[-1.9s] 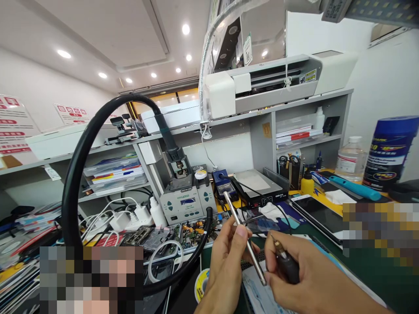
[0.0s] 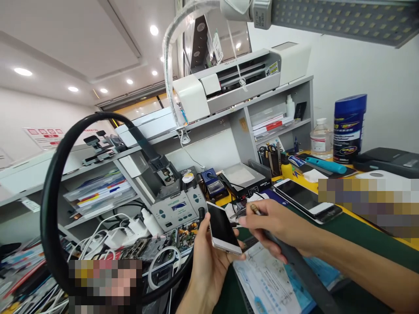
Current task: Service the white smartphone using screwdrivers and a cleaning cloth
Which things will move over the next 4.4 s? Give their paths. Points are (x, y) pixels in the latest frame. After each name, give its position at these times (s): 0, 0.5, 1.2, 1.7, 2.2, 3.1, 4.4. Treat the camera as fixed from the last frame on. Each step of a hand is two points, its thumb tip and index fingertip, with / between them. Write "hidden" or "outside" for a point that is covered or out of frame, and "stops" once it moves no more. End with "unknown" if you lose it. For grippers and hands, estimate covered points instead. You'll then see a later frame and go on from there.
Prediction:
white smartphone with silver edges: (223, 228) (218, 221) (194, 211) (186, 212) (194, 215) (214, 225) (217, 222)
dark grey electric screwdriver: (295, 260) (287, 225) (253, 221) (250, 212) (245, 218) hidden hidden
left hand: (214, 213)/(234, 221) (227, 228)/(229, 217) (199, 209)/(201, 207) (179, 210)/(192, 211) (189, 213)/(195, 213) (203, 224)/(214, 212) (191, 213)/(218, 220)
right hand: (237, 222)/(256, 231) (259, 194)/(279, 212) (238, 232)/(256, 237) (247, 217)/(245, 217) (229, 217)/(230, 211) (215, 228)/(221, 231) (217, 220)/(233, 235)

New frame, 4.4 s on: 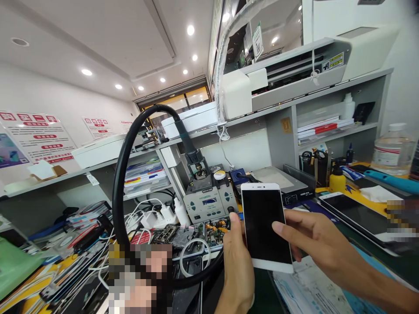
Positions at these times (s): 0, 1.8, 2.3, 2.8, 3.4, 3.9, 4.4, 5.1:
white smartphone with silver edges: (266, 227) (242, 291) (236, 306) (225, 299) (291, 296) (390, 225) (365, 222) (375, 233)
left hand: (236, 212)/(263, 224) (246, 220)/(244, 248) (277, 236)/(275, 241) (266, 229)/(261, 231) (245, 214)/(251, 235) (241, 215)/(244, 222) (243, 215)/(243, 230) (221, 208)/(224, 212)
right hand: (271, 225)/(285, 245) (257, 229)/(276, 240) (272, 206)/(290, 234) (267, 218)/(263, 208) (283, 225)/(277, 223) (367, 189)/(365, 188) (349, 196)/(350, 193) (344, 201)/(344, 192)

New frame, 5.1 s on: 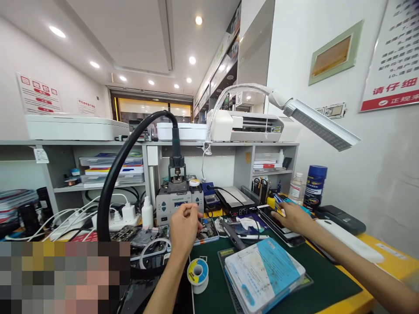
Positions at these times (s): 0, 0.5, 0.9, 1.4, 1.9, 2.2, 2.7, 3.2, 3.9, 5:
black corded soldering iron: (221, 200) (219, 188) (243, 179) (257, 199) (259, 199) (259, 200) (256, 202) (259, 204) stops
left hand: (199, 203)/(199, 208) (192, 202)/(193, 208) (193, 201)/(193, 206) (208, 205)/(208, 215) (221, 226)/(229, 206) (209, 204)/(208, 210) (213, 204)/(211, 214) (224, 216)/(224, 221) (224, 214)/(224, 220) (221, 212)/(222, 219)
right hand: (272, 211)/(273, 206) (208, 189)/(210, 187) (237, 177)/(236, 177) (252, 199)/(252, 204) (257, 200)/(258, 206) (259, 201)/(259, 206) (258, 202)/(257, 206) (253, 203)/(263, 214) (254, 206)/(263, 216) (257, 207)/(259, 216)

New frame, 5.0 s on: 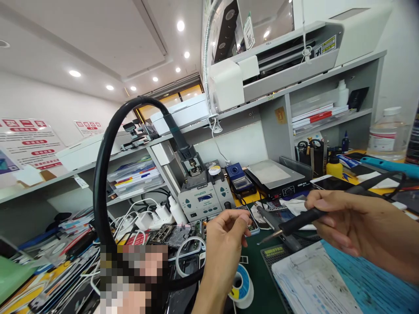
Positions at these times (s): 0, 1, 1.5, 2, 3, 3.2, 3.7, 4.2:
black corded soldering iron: (314, 214) (293, 240) (293, 243) (293, 248) (295, 252) (294, 252) (287, 241) (288, 242)
left hand: (249, 211)/(253, 219) (281, 237)/(276, 246) (293, 249)/(292, 256) (299, 260)/(295, 261) (308, 285)/(289, 273) (308, 285)/(289, 274) (293, 261)/(291, 269) (289, 263)/(287, 270)
right hand: (312, 197)/(318, 210) (287, 223)/(325, 265) (288, 228)/(307, 249) (291, 236)/(287, 240) (297, 244)/(290, 245) (294, 243)/(289, 245) (280, 235)/(298, 250) (280, 235)/(310, 258)

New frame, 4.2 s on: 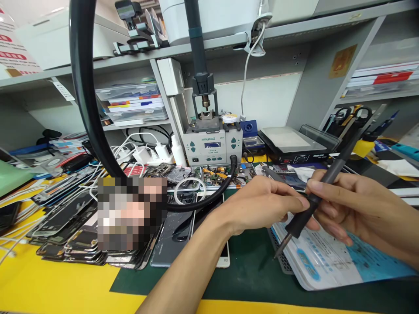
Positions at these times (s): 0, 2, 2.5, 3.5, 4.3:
dark grey electric screwdriver: (274, 174) (274, 174) (274, 174) (274, 174) (304, 192)
black corded soldering iron: (317, 194) (345, 159) (282, 113) (266, 141) (271, 142)
left hand: (315, 211)/(308, 216) (223, 145)/(224, 149) (213, 132)/(216, 151) (232, 136)/(221, 166) (256, 212)/(246, 205)
right hand: (307, 187)/(331, 212) (340, 145)/(325, 156) (273, 109)/(274, 109) (258, 147)/(260, 148) (294, 180)/(320, 191)

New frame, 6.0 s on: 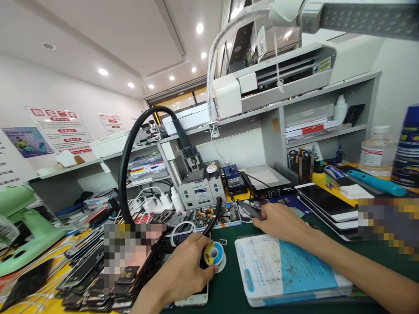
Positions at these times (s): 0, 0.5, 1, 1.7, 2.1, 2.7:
white smartphone with home button: (195, 296) (195, 296) (195, 296) (195, 296) (195, 296) outside
left hand: (213, 266)/(216, 252) (218, 259)/(217, 239) outside/(195, 288) outside/(167, 294) outside/(190, 280) outside

